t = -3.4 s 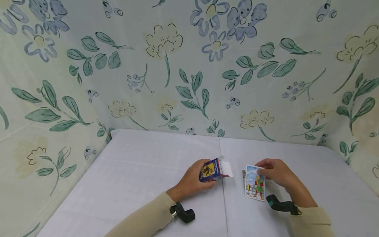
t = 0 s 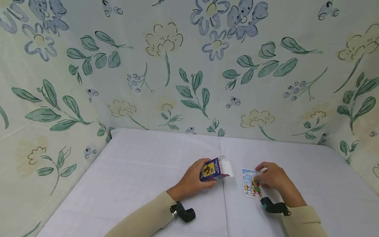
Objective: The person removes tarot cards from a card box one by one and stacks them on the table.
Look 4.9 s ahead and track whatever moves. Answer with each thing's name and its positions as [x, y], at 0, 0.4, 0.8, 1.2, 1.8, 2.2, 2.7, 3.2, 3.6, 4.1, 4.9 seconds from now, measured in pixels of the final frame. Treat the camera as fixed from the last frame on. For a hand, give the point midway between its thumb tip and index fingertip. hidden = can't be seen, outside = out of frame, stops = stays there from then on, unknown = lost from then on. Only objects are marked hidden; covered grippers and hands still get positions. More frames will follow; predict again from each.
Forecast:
tarot card with colorful scene and blue sky: [252, 184] [251, 184] [251, 184] [247, 193] stops
right hand: [260, 176] [260, 175] [261, 173] [256, 166] [245, 161] [236, 161] [228, 164] [227, 167] stops

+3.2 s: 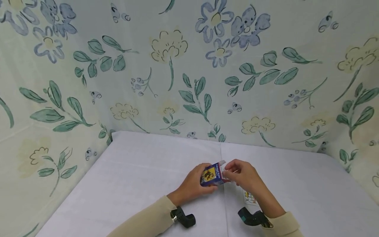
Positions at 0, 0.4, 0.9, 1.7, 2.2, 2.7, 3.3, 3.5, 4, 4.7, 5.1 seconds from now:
tarot card with black-cloaked figure: hidden hidden hidden hidden [223, 171] [224, 171] [225, 172] [226, 171] [228, 170] [231, 169] [233, 169]
right hand: [228, 171] [227, 171] [227, 172] [227, 173] [228, 174] [229, 174] [232, 173] [233, 172] [236, 170] [242, 167] [245, 166]

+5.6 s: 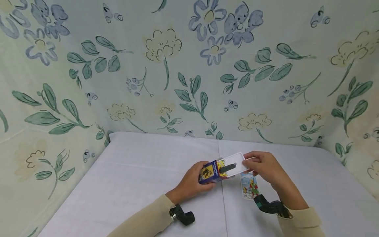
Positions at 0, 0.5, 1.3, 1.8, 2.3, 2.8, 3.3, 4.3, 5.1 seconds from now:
tarot card with black-cloaked figure: [232, 165] [235, 164] [241, 163] [248, 169] [250, 172] [247, 165] [249, 166] [257, 175] [255, 178]
right hand: [246, 161] [252, 158] [259, 156] [260, 156] [259, 157] [262, 159] [265, 158] [268, 163] [262, 166]

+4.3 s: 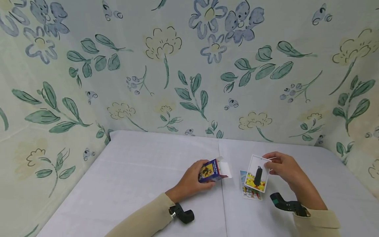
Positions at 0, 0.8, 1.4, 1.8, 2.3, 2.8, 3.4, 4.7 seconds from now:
tarot card with black-cloaked figure: [258, 174] [255, 177] [254, 180] [254, 180] [252, 181] stops
right hand: [268, 162] [263, 166] [261, 169] [260, 169] [258, 170] [257, 172] stops

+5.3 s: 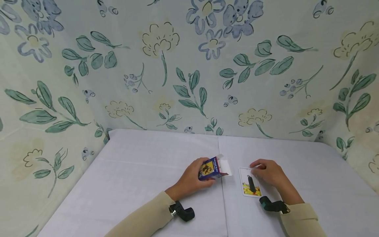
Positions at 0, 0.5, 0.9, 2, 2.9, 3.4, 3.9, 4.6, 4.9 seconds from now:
right hand: [257, 170] [259, 168] [258, 167] [234, 156] [227, 161] [226, 164] stops

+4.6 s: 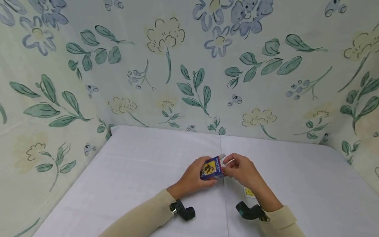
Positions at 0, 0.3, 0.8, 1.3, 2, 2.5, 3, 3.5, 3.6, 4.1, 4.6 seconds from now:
tarot card with red figure and yellow stars: [222, 164] [223, 164] [224, 165] [226, 165] [229, 163] [230, 163] [233, 162] [236, 161] [236, 161] [239, 160] [243, 160]
right hand: [227, 166] [228, 165] [230, 165] [231, 164] [236, 162] [240, 162] [246, 160] [251, 157] [252, 157] [255, 155] [257, 155]

